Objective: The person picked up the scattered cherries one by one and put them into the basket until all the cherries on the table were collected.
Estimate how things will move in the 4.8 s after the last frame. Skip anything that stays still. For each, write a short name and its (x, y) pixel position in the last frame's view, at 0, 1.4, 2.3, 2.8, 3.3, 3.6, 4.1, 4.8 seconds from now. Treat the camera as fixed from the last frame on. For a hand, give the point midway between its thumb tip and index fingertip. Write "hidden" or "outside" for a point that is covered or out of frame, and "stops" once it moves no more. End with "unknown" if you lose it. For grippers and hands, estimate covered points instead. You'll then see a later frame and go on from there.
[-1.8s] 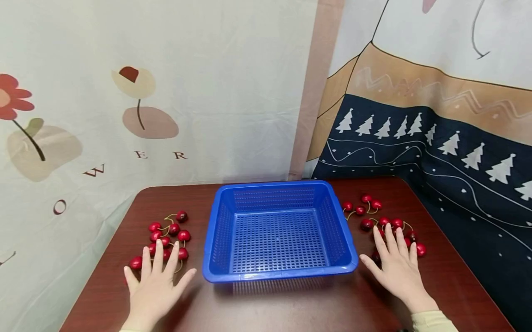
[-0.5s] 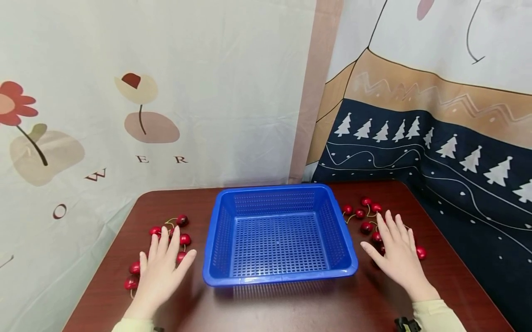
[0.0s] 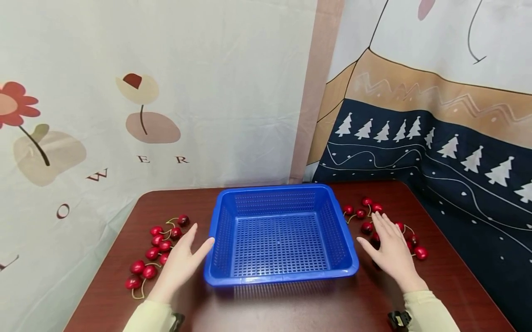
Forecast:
pair of red cherries: (354, 213) (354, 213) (349, 213) (348, 212) (348, 213) (348, 212) (350, 205) (322, 187)
left hand: (195, 232) (207, 239) (208, 242) stops
right hand: (359, 227) (344, 219) (338, 221) (340, 221) (343, 220) (349, 215) (355, 203) (329, 182)

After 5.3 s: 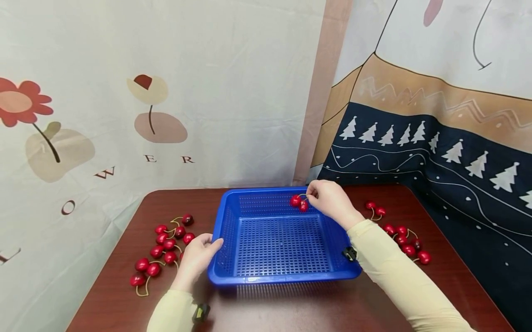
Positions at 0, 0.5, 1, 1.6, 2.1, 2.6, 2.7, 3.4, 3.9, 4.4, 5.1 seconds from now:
pair of red cherries: (300, 203) (292, 215) (290, 226) stops
right hand: (303, 197) (292, 207) (289, 217) (285, 217) (284, 214) (291, 205) (294, 203) (336, 193) (360, 205) (377, 224) (392, 250)

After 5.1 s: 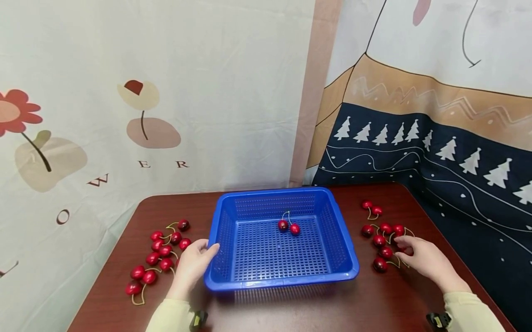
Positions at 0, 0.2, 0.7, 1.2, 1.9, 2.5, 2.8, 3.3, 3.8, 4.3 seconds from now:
pair of red cherries: (384, 258) (384, 258) (384, 259) (383, 260) (382, 257) (382, 233) (372, 215) (339, 197) (309, 200) (291, 214)
right hand: (389, 249) (390, 254) (388, 258) (389, 259) (388, 254) (387, 230) (376, 211) (344, 192) (312, 193) (291, 207)

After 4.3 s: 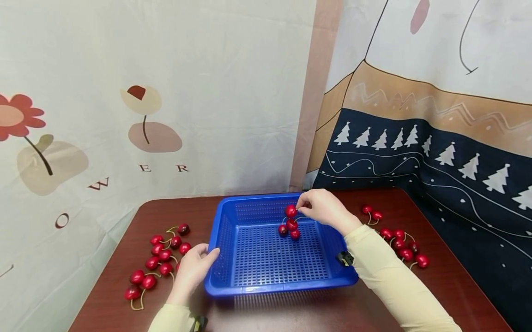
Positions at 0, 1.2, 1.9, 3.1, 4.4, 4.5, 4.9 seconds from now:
pair of red cherries: (292, 218) (289, 246) (288, 253) stops
right hand: (292, 211) (285, 237) (286, 241) (306, 212) (377, 220) (382, 221) (396, 223)

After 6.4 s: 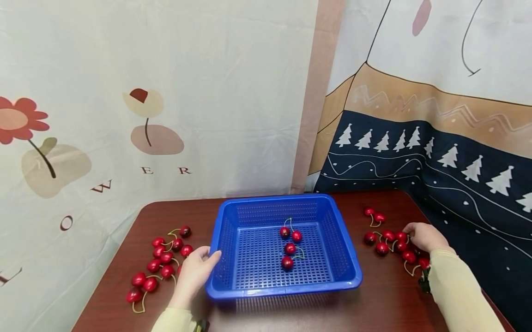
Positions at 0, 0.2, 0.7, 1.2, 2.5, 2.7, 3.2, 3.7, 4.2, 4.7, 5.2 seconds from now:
pair of red cherries: (409, 248) (409, 248) (409, 249) (412, 248) (390, 215) (380, 212) (355, 203) (327, 200) (310, 208) (309, 219) (307, 224)
right hand: (403, 236) (403, 237) (405, 237) (414, 236) (394, 209) (384, 205) (359, 195) (332, 192) (312, 199) (305, 210) (303, 215)

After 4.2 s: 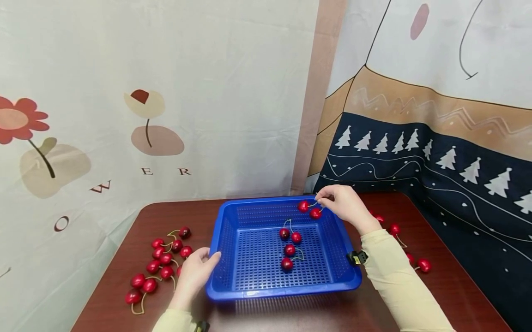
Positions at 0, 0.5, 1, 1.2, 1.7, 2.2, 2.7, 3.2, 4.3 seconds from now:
pair of red cherries: (310, 209) (308, 219) (307, 225) (307, 228) (307, 233) stops
right hand: (312, 200) (305, 211) (303, 217) (302, 219) (301, 225) (298, 219) (308, 202) (335, 201) (390, 226)

